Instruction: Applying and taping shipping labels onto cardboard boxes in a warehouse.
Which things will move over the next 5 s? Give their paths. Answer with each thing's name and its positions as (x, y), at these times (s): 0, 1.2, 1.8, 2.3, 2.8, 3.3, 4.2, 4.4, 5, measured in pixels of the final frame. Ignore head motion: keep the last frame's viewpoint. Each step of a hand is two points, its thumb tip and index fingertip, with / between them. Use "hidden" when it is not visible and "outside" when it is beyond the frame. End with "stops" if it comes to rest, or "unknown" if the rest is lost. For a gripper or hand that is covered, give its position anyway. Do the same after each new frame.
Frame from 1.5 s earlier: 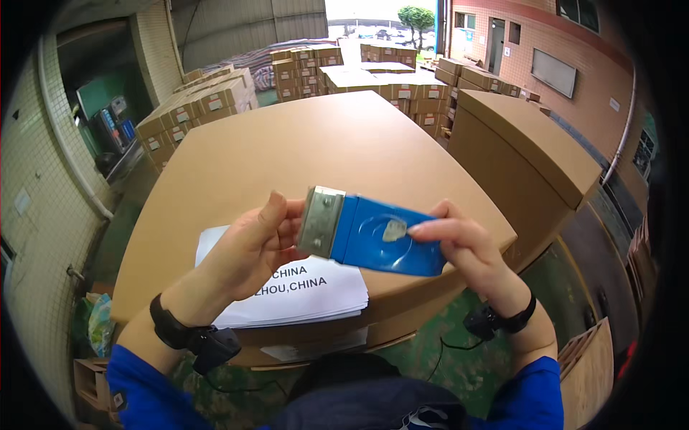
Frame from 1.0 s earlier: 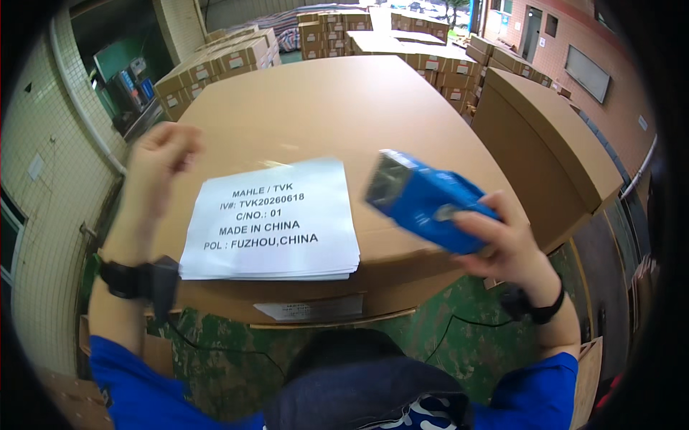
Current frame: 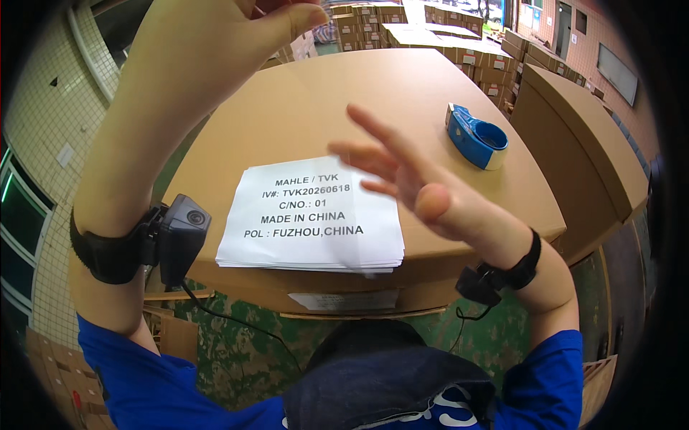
white shipping label 01: (310, 213) (310, 213) (310, 213) (302, 212) (294, 206) (557, 308) (551, 252) (544, 259) (535, 226)
strip of clear tape: (339, 140) (295, 150) (289, 145) (295, 159) (284, 161) (563, 289) hidden hidden hidden
left hand: (323, 20)/(314, 14) (207, 145)/(208, 132) (218, 154)/(218, 155) (243, 167)/(241, 169) (171, 197)/(167, 192) (496, 309)/(497, 290) (544, 288)/(542, 286) (546, 298)/(544, 302) (540, 263)/(537, 267)
right hand: (462, 204)/(357, 119) (390, 146)/(392, 143) (367, 125)/(368, 118) (362, 147)/(364, 137) (405, 140)/(412, 130) (598, 282)/(602, 273) (543, 217)/(540, 211) (531, 221)/(530, 218) (516, 196)/(513, 193)

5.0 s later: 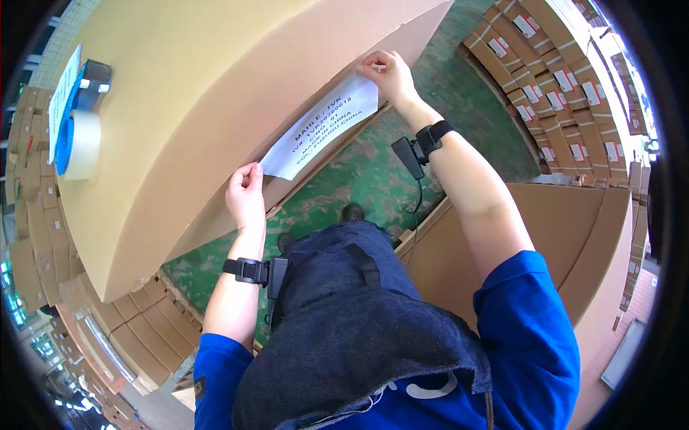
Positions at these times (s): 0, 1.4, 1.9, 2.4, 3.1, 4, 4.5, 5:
blue tape dispenser: (80, 127) (80, 127) (80, 119) (82, 107) (46, 174) (84, 133) stops
white shipping label 01: (323, 127) (290, 121) hidden hidden hidden hidden hidden hidden
strip of clear tape: hidden hidden hidden hidden (34, 142) (13, 203) (23, 133) (31, 108)
left hand: (259, 167)/(258, 168) (113, 290)/(109, 279) (72, 195)/(71, 182) (55, 193)/(54, 170) (34, 130)/(39, 129) unknown
right hand: (359, 71)/(366, 67) outside (66, 128)/(76, 105) (82, 141)/(82, 134) (51, 224)/(36, 205) unknown

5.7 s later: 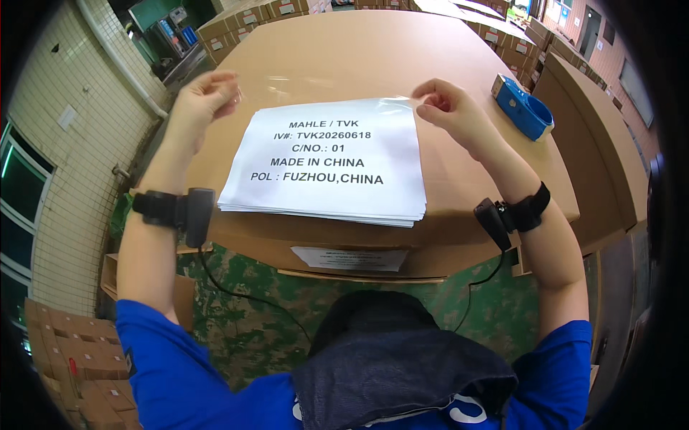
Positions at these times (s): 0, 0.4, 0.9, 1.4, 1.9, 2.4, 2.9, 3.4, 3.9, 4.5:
white shipping label 01: (326, 159) (326, 159) (325, 164) (302, 138) (554, 182) (599, 197) (563, 218) (573, 206) (580, 205) (603, 240)
white shipping label 02: hidden hidden hidden hidden hidden (487, 267) (487, 263) (514, 89) (551, 130) (545, 372)
strip of clear tape: (326, 95) (323, 94) (322, 108) (300, 74) (553, 120) (593, 130) (565, 161) hidden hidden hidden
left hand: (234, 82)/(235, 76) (232, 101)/(229, 100) (256, 111)/(254, 114) (212, 90)/(211, 91) (298, 81)/(274, 78) (548, 103)/(542, 94) (573, 180)/(572, 132) (530, 8)/outside outside unknown
right hand: (420, 111)/(420, 106) (406, 84)/(411, 82) (396, 104)/(398, 88) (406, 77)/(415, 75) (593, 150)/(595, 150) (617, 150)/(617, 149) (605, 175)/(607, 173) (593, 173)/(596, 172) (592, 172)/(594, 171) (612, 189)/(614, 187)

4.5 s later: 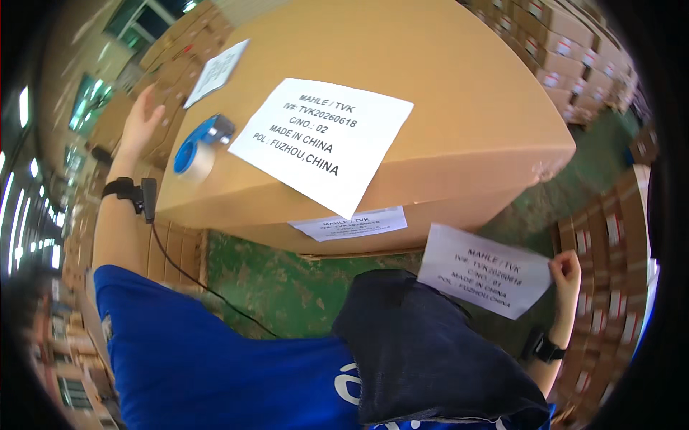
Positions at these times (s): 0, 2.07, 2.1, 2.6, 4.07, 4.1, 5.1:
white shipping label 01: (484, 270) (462, 85) (459, 85) (440, 78) (479, 85) (479, 85) hidden
white shipping label 02: (322, 140) (322, 140) (322, 140) (322, 140) (322, 140) (322, 140) (246, 113)
left hand: (161, 106)/(152, 86) (441, 131)/(440, 138) (438, 131)/(438, 138) (427, 120)/(429, 125) (536, 294)/(537, 293) (533, 302)/(533, 300) (229, 153)/(234, 137)
right hand: (553, 265)/(557, 265) (427, 79)/(426, 78) (424, 79)/(422, 78) (407, 73)/(407, 71) (524, 192)/(519, 202) (523, 197)/(517, 208) (399, 244)/(375, 233)

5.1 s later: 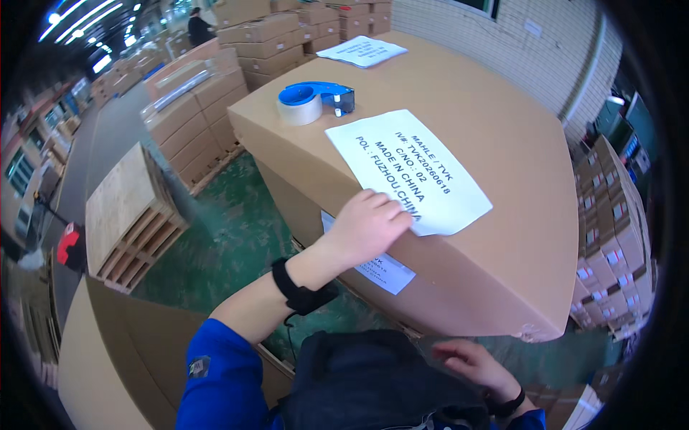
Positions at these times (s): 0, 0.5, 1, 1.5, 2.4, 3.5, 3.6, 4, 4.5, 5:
blue tape dispenser: (313, 102) (313, 102) (367, 74) (422, 173) (531, 157) (548, 181) stops
white shipping label 02: (409, 172) (432, 164) (432, 164) (432, 164) (432, 164) (432, 164) (432, 164) (432, 164) (432, 164) (433, 171)
strip of clear tape: hidden hidden hidden hidden (486, 97) (473, 50) (467, 46) (451, 36) (447, 106) (446, 129)
left hand: (392, 227)/(405, 218) (366, 145)/(365, 113) (337, 111)/(350, 96) (369, 109)/(406, 140) (456, 57)/(453, 55) outside outside outside (396, 77)/(392, 75) (400, 111)/(397, 105)
right hand: (445, 363)/(437, 343) (519, 248)/(503, 236) (469, 231)/(483, 196) (400, 237)/(471, 171) (529, 179)/(533, 159) (456, 140)/(437, 119) (450, 143)/(435, 121) (511, 134)/(480, 105) (502, 136)/(503, 134) (490, 156)/(496, 147)

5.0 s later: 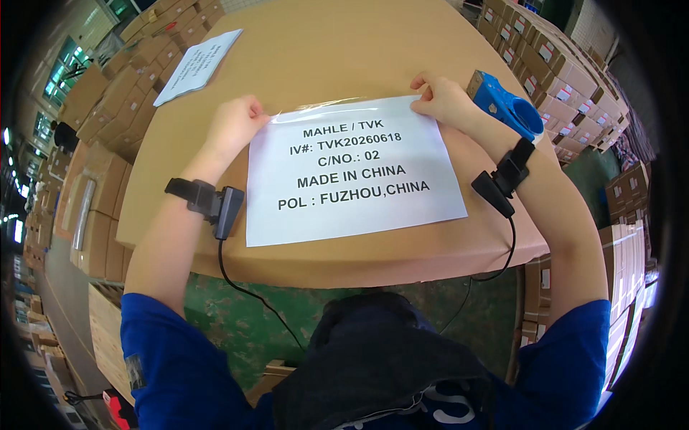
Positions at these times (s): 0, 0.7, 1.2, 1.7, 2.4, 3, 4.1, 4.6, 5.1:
white shipping label 02: (354, 169) (196, 261) (383, 388) (397, 347) (382, 385) (396, 392) (386, 400) (395, 397) (361, 396)
strip of clear tape: (339, 104) (152, 278) outside outside hidden hidden hidden hidden hidden
left hand: (267, 119)/(258, 113) (149, 357)/(145, 355) outside (524, 386)/(522, 396) (514, 397)/(515, 397) (500, 410)/(500, 410) (512, 409)/(513, 406) (509, 406)/(513, 403) (539, 388)/(532, 394)
right hand: (417, 105)/(417, 87) (202, 169)/(207, 149) (243, 408)/(210, 429) outside (262, 412)/(235, 383) (277, 425)/(275, 421) (275, 428)/(232, 410) outside (502, 398)/(497, 405)

